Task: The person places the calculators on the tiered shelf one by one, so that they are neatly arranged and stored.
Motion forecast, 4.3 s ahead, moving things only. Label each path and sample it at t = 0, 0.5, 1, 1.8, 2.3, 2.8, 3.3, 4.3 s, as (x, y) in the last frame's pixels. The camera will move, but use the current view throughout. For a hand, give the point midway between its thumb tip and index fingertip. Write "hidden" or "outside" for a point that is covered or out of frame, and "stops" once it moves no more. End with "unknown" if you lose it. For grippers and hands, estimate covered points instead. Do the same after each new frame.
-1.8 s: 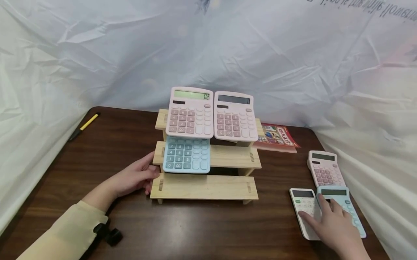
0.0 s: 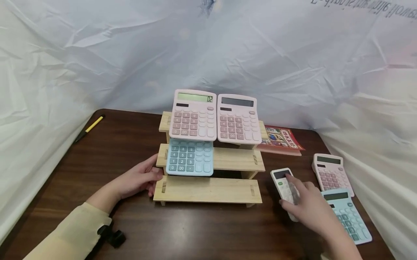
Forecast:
small white calculator: (289, 194) (274, 182) (249, 169) (243, 164) (242, 163) (240, 159) stops
right hand: (285, 190) (271, 181) (251, 173) (241, 177) (245, 178) (238, 176) (239, 175) (266, 177)

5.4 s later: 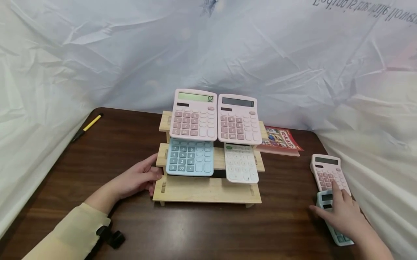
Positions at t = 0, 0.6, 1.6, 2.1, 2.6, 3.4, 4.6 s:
light blue calculator: (339, 216) (337, 217) (287, 216) (258, 217) (240, 210) (209, 204) (198, 203)
right hand: (327, 193) (338, 208) (280, 217) (251, 218) (234, 214) (202, 208) (200, 222)

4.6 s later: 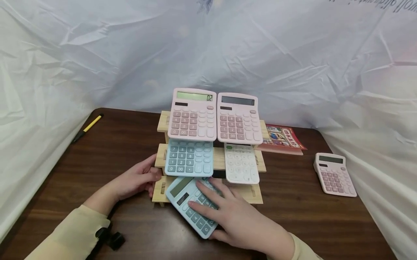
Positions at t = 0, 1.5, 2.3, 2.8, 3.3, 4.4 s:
light blue calculator: (197, 204) (192, 191) (187, 188) stops
right hand: (199, 224) (197, 208) (193, 207) (199, 214) (261, 169) (325, 156)

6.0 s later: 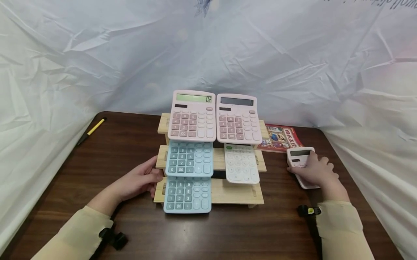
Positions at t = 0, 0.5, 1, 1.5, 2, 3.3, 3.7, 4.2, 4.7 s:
pink calculator: (306, 168) (309, 166) (305, 162) (295, 194) (282, 215) (245, 211) (241, 207) (236, 205) (234, 199)
right hand: (305, 161) (308, 158) (302, 154) (286, 187) (272, 214) (238, 212) (235, 208) (239, 218) (234, 216)

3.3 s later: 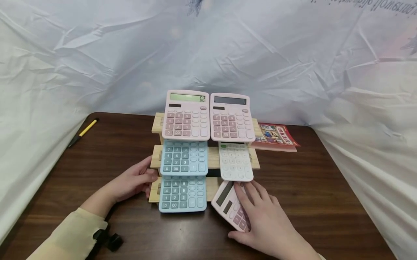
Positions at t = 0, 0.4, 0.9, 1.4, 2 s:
pink calculator: (240, 208) (236, 204) (231, 202) (229, 196) (229, 189)
right hand: (233, 210) (230, 206) (234, 215) (229, 213) (225, 205)

